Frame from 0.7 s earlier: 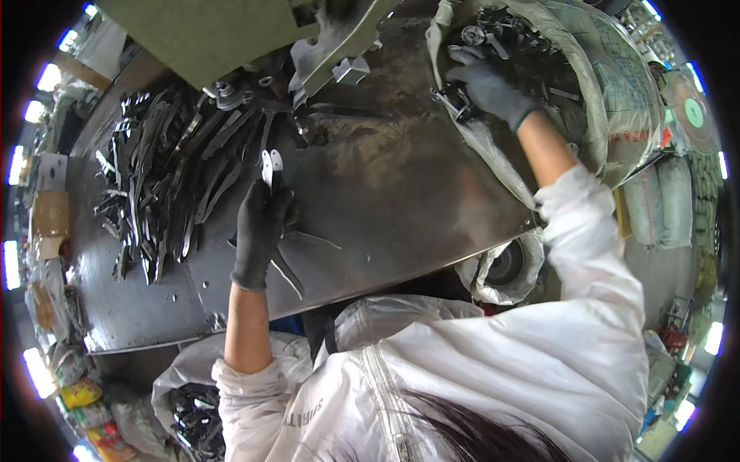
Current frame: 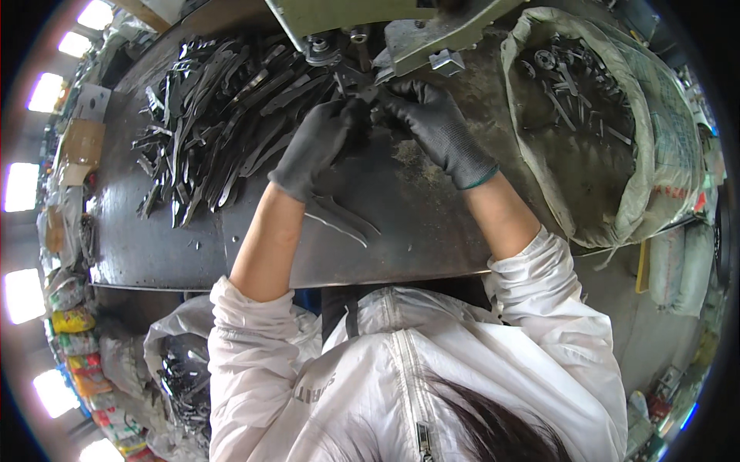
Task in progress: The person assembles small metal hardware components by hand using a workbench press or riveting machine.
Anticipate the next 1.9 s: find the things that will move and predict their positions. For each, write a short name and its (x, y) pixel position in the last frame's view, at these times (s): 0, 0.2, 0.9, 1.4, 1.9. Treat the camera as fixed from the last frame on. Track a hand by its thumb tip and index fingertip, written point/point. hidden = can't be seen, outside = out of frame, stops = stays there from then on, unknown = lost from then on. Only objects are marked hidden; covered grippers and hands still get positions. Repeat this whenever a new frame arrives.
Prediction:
bunch of flat metal handles with holes: (350, 104) (350, 111) (285, 117) (382, 117) (343, 120)
metal plier assembly: (377, 92) (372, 106) (375, 120) (373, 158) (317, 204)
left hand: (363, 107)/(372, 116) (348, 123)/(349, 119) (281, 138)/(272, 126) (384, 154)/(378, 150) (343, 135)/(351, 141)
right hand: (386, 103)/(382, 97) (384, 113)/(379, 100) (395, 121)/(389, 110) (421, 115)/(415, 107) (528, 74)/(524, 60)

